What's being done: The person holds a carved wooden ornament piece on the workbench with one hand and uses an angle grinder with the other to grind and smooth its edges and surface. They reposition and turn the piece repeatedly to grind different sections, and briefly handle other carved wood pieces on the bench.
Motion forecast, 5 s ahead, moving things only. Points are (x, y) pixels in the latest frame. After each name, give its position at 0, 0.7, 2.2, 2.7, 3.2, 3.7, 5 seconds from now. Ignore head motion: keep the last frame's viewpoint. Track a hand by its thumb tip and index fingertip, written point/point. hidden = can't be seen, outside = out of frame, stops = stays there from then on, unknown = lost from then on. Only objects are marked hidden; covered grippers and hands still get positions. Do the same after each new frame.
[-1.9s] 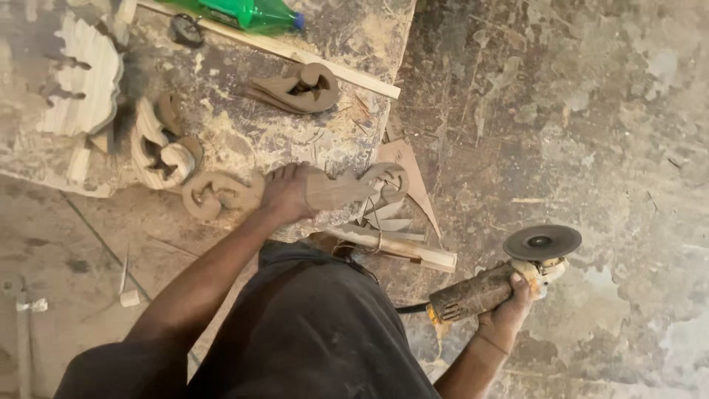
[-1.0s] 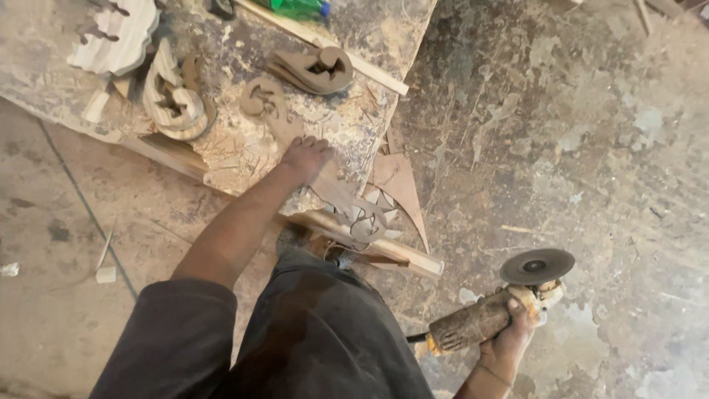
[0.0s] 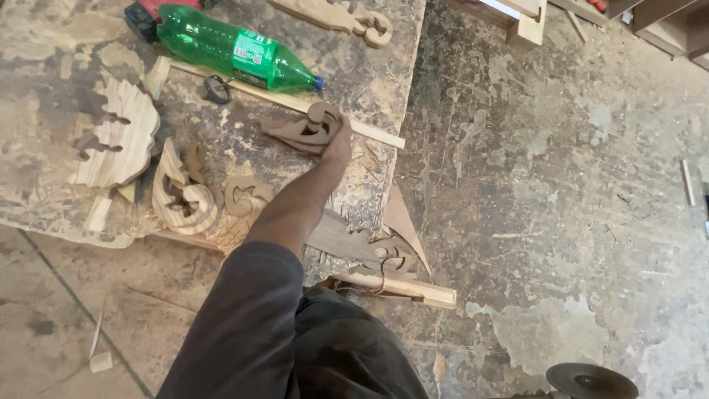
angle grinder: (590, 386) (536, 398) (460, 296) (442, 270) (438, 260) (441, 268) (440, 270)
long carved wooden ornament: (323, 231) (319, 231) (345, 236) (348, 244) (345, 235) stops
stack of brown carved scroll pieces: (307, 131) (213, 116) hidden hidden hidden hidden hidden
left hand: (309, 149)/(328, 137) (340, 240)/(331, 198) (338, 217)/(320, 194) (335, 218)/(326, 196) stops
right hand: (552, 371)/(547, 356) outside/(551, 378) (455, 298)/(437, 269) (440, 278)/(410, 250) (435, 272)/(403, 247) (439, 278)/(408, 250) (440, 280)/(409, 251)

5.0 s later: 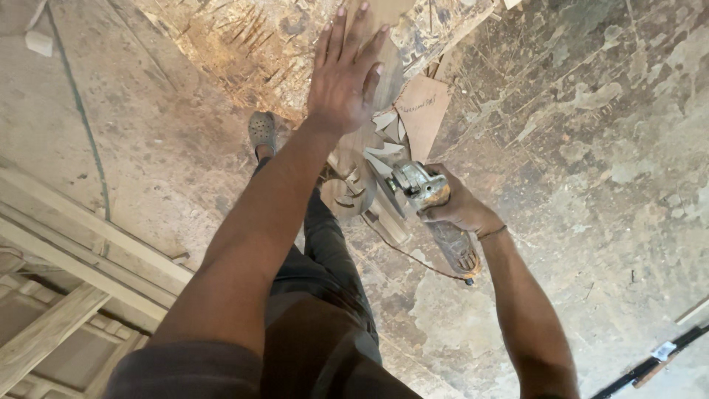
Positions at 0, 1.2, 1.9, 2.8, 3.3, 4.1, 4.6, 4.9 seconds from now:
angle grinder: (431, 212) (415, 222) (412, 240) (404, 250) (361, 266) (382, 262) (345, 278) (354, 283)
long carved wooden ornament: (360, 89) (356, 89) (366, 86) (362, 84) (370, 77) (359, 75) (369, 68) (364, 46)
left hand: (374, 68)/(385, 28) (372, 58)/(376, 22) (379, 57)/(383, 20) (372, 50)/(373, 14) (379, 48)/(386, 10) (374, 41)/outside (380, 37)/outside (366, 24)/outside
right hand: (423, 221)/(418, 173) (406, 227)/(411, 183) (403, 244)/(413, 203) (394, 250)/(408, 210) (357, 265)/(383, 238) (373, 258)/(398, 223) (340, 278)/(369, 252) (354, 280)/(363, 265)

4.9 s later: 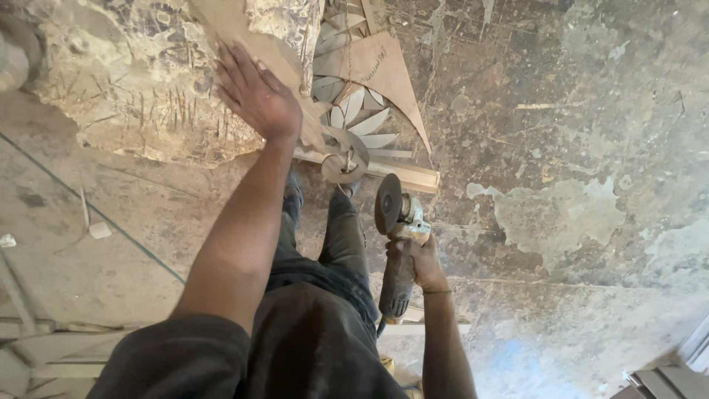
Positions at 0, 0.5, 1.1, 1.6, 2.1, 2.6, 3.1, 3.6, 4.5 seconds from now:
angle grinder: (401, 247) (420, 215) (422, 150) (422, 156) (418, 159) (425, 152) (402, 187) (409, 173) (384, 204)
long carved wooden ornament: (266, 69) (222, 88) (215, 92) (213, 93) (213, 92) stops
left hand: (254, 52)/(224, 25) (236, 62)/(191, 41) (275, 63)/(233, 33) (279, 60)/(235, 37) (279, 63)/(234, 36) (278, 62)/(232, 38) (283, 63)/(232, 33) stops
right hand: (399, 245)/(399, 228) (419, 211)/(418, 194) (414, 149)/(411, 119) (415, 160)/(412, 124) (411, 161)/(409, 129) (416, 152)/(414, 112) (396, 183)/(397, 163) (405, 168)/(410, 140) (381, 199)/(390, 174)

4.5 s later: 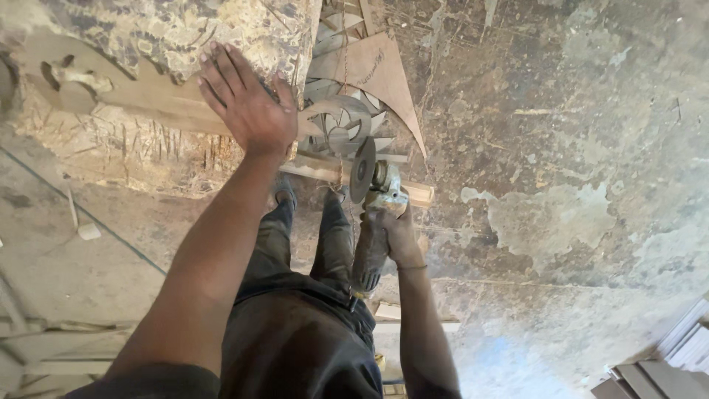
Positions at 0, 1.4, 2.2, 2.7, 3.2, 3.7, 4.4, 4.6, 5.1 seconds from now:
angle grinder: (377, 218) (370, 221) (378, 181) (375, 179) (371, 184) (387, 176) (352, 198) (374, 175) (367, 189)
long carved wooden ornament: (202, 102) (219, 109) (256, 137) (258, 144) (259, 145) (260, 143) (257, 146) (260, 144) (263, 147)
left hand: (276, 77)/(225, 48) (296, 80)/(230, 43) (294, 97)/(283, 79) (297, 110)/(299, 94) (295, 110)/(297, 97) (298, 111)/(299, 98) (293, 103)/(294, 92) stops
right hand: (374, 214)/(383, 187) (378, 211)/(378, 199) (378, 171)/(378, 158) (372, 171)/(373, 159) (369, 176)/(372, 163) (383, 168)/(391, 148) (354, 186)/(361, 169) (371, 167)/(376, 149) (364, 182)/(375, 160)

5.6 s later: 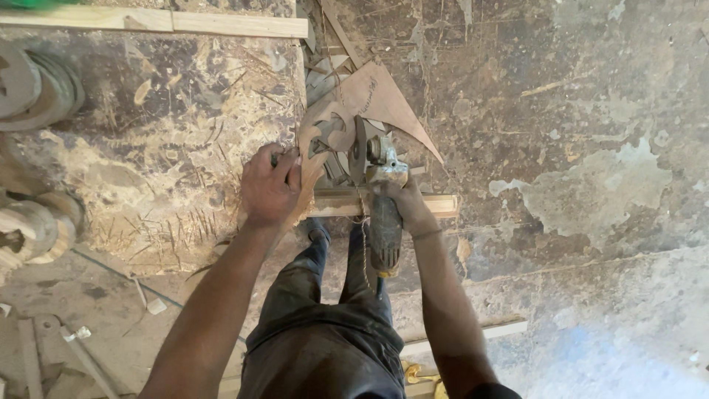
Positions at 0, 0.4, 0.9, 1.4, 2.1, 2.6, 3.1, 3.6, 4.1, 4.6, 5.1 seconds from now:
angle grinder: (383, 199) (365, 221) (374, 201) (382, 228) (407, 205) (412, 189) (414, 186) (405, 205) (374, 232) (403, 240) (402, 219)
left hand: (297, 162)/(295, 154) (297, 160)/(295, 151) (297, 156)/(296, 148) (298, 146)/(293, 144) (294, 144)/(282, 149) (301, 145)/(286, 147) (300, 143)/(286, 146) (303, 143)/(291, 145) (303, 140)/(290, 140) (282, 145)/(271, 149) (272, 150)/(264, 146)
right hand: (377, 188)/(374, 177) (362, 212)/(367, 194) (368, 188)/(370, 175) (381, 220)/(377, 205) (398, 208)/(389, 174) (402, 193)/(387, 159) (404, 192)/(388, 156) (397, 208)/(389, 172) (369, 226)/(371, 207) (402, 231)/(400, 219) (397, 209)/(391, 202)

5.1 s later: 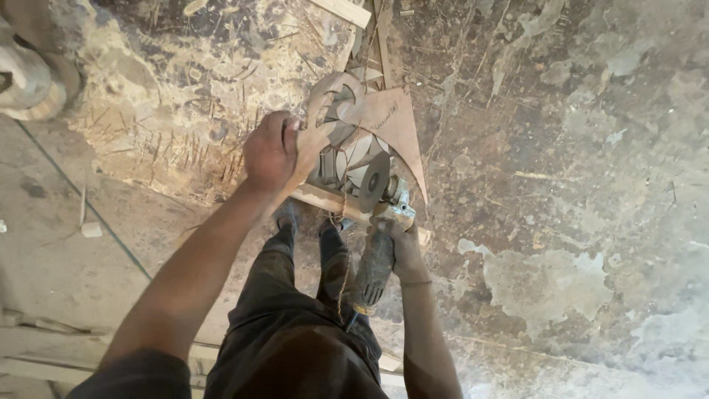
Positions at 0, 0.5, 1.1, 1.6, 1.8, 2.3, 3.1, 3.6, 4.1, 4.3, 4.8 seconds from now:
angle grinder: (382, 235) (401, 250) (376, 224) (365, 214) (369, 219) (364, 215) (377, 219) (375, 217) (370, 235) (374, 228) (373, 221)
long carved wooden ornament: (279, 177) (292, 174) (308, 172) (312, 172) (312, 173) (312, 173) (315, 175) (306, 172) stops
left hand: (295, 123)/(288, 116) (324, 150)/(319, 120) (322, 130)/(322, 113) (322, 141)/(324, 121) (323, 141)/(325, 122) (324, 140)/(325, 124) (323, 140)/(325, 126) (318, 136)/(318, 123) stops
right hand: (381, 224)/(378, 216) (405, 242)/(405, 225) (375, 213)/(376, 203) (361, 206)/(366, 192) (364, 211)/(371, 193) (362, 203)/(364, 194) (370, 214)/(379, 189) (368, 212)/(374, 190) (362, 228)/(371, 199) (369, 221)/(378, 191) (367, 217)/(375, 187)

